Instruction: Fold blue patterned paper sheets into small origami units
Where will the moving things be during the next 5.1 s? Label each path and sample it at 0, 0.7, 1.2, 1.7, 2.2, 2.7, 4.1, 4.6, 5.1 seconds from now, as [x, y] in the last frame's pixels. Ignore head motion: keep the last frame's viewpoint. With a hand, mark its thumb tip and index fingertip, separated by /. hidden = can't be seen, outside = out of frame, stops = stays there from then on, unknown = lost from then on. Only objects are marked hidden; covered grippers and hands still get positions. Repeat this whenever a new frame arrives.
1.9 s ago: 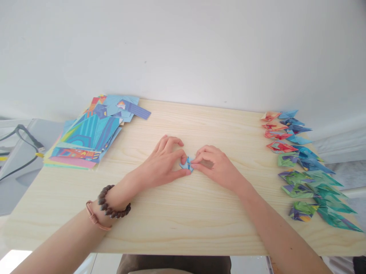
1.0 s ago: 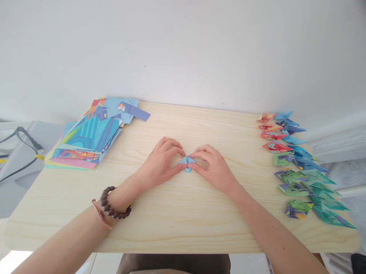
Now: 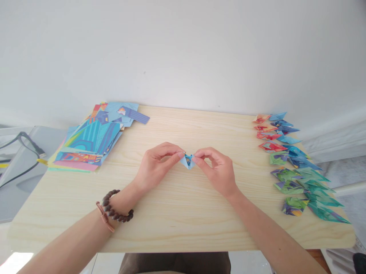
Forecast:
small blue origami paper boat: [188, 161] [187, 159] [187, 152] [188, 153] [186, 156] [184, 162] [187, 164] stops
left hand: [183, 156]/[186, 157] [181, 152]/[183, 152] [175, 147]/[177, 147] [175, 152]/[175, 148] [176, 158]/[180, 159] [181, 165]/[188, 162] [183, 159]/[185, 166] [186, 163]/[185, 166] [185, 163]/[184, 166]
right hand: [195, 159]/[196, 159] [196, 159]/[195, 156] [199, 158]/[201, 155] [201, 160]/[204, 159] [200, 161]/[200, 161] [197, 166]/[194, 167] stops

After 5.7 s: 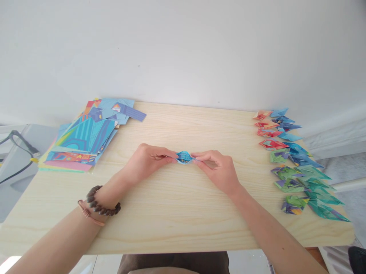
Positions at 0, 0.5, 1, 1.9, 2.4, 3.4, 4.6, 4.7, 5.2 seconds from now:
small blue origami paper boat: [184, 158] [186, 155] [185, 154] [184, 158] [183, 159] [182, 157] [183, 161] [183, 161] [182, 167]
left hand: [176, 159]/[178, 157] [177, 155]/[173, 151] [181, 161]/[181, 153] [183, 163]/[182, 160] [183, 163]/[182, 159] [179, 157]/[181, 157] [176, 161]/[182, 166] [176, 160]/[182, 167] [176, 168]/[181, 163]
right hand: [197, 162]/[196, 163] [198, 158]/[203, 158] [192, 162]/[197, 155] [190, 162]/[195, 156] [189, 162]/[190, 156] [195, 157]/[191, 153] [195, 158]/[193, 167] [196, 158]/[193, 167] [190, 161]/[191, 162]

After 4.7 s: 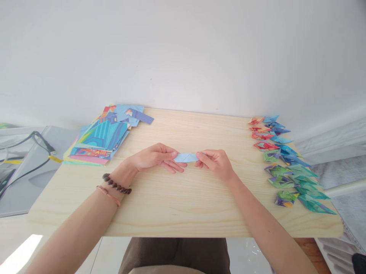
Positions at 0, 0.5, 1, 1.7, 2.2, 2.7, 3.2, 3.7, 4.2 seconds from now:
small blue origami paper boat: [186, 158] [185, 164] stops
left hand: [181, 155]/[185, 163] [180, 164]/[184, 161] [180, 168]/[185, 167] [185, 165]/[185, 165] [185, 166]/[185, 166] [181, 166]/[185, 166] [179, 168]/[186, 166] [178, 169]/[187, 168] [164, 163]/[187, 167]
right hand: [198, 155]/[195, 163] [192, 159]/[193, 160] [190, 165]/[189, 165] [192, 165]/[191, 162] [190, 167]/[191, 163] [195, 164]/[189, 161] [196, 163]/[189, 160] [193, 165]/[189, 159] [200, 163]/[189, 158]

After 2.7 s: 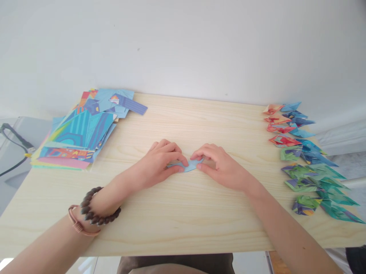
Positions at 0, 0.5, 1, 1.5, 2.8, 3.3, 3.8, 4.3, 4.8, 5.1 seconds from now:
left hand: [183, 168]/[187, 167] [180, 171]/[188, 167] [178, 171]/[189, 169] [161, 164]/[190, 169] [180, 166]/[184, 151] [173, 162]/[182, 150] [169, 163]/[182, 168] [175, 166]/[182, 166] [178, 167]/[183, 166] [177, 171]/[182, 160]

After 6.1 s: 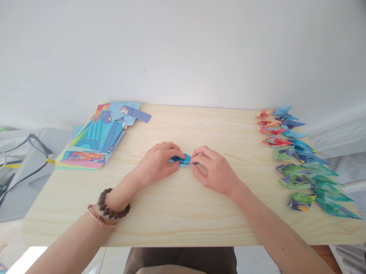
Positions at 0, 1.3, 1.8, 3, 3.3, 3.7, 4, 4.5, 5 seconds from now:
small blue origami paper boat: [184, 160] [186, 155] [184, 155] [185, 155] [185, 152] stops
left hand: [177, 162]/[186, 159] [183, 155]/[183, 157] [180, 154]/[183, 153] [174, 157]/[175, 154] [171, 152]/[173, 147] [171, 153]/[173, 150] [173, 152]/[174, 151] [172, 152]/[175, 145] [179, 152]/[181, 155]
right hand: [196, 164]/[191, 165] [192, 155]/[190, 157] [193, 154]/[190, 158] [192, 158]/[191, 155] [198, 158]/[199, 155] [201, 153]/[198, 155] [201, 153]/[198, 156] [199, 153]/[197, 153] [197, 154]/[195, 156]

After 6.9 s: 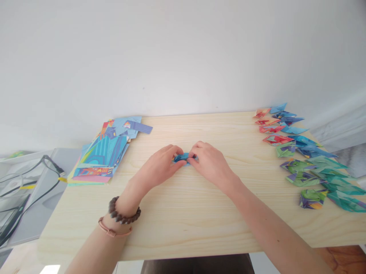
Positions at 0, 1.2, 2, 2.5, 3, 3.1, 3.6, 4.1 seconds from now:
left hand: [183, 163]/[183, 158] [171, 160]/[173, 159] [172, 160]/[175, 161] stops
right hand: [192, 156]/[191, 160] [201, 158]/[196, 157] [203, 157]/[199, 160] [202, 159]/[196, 162] stops

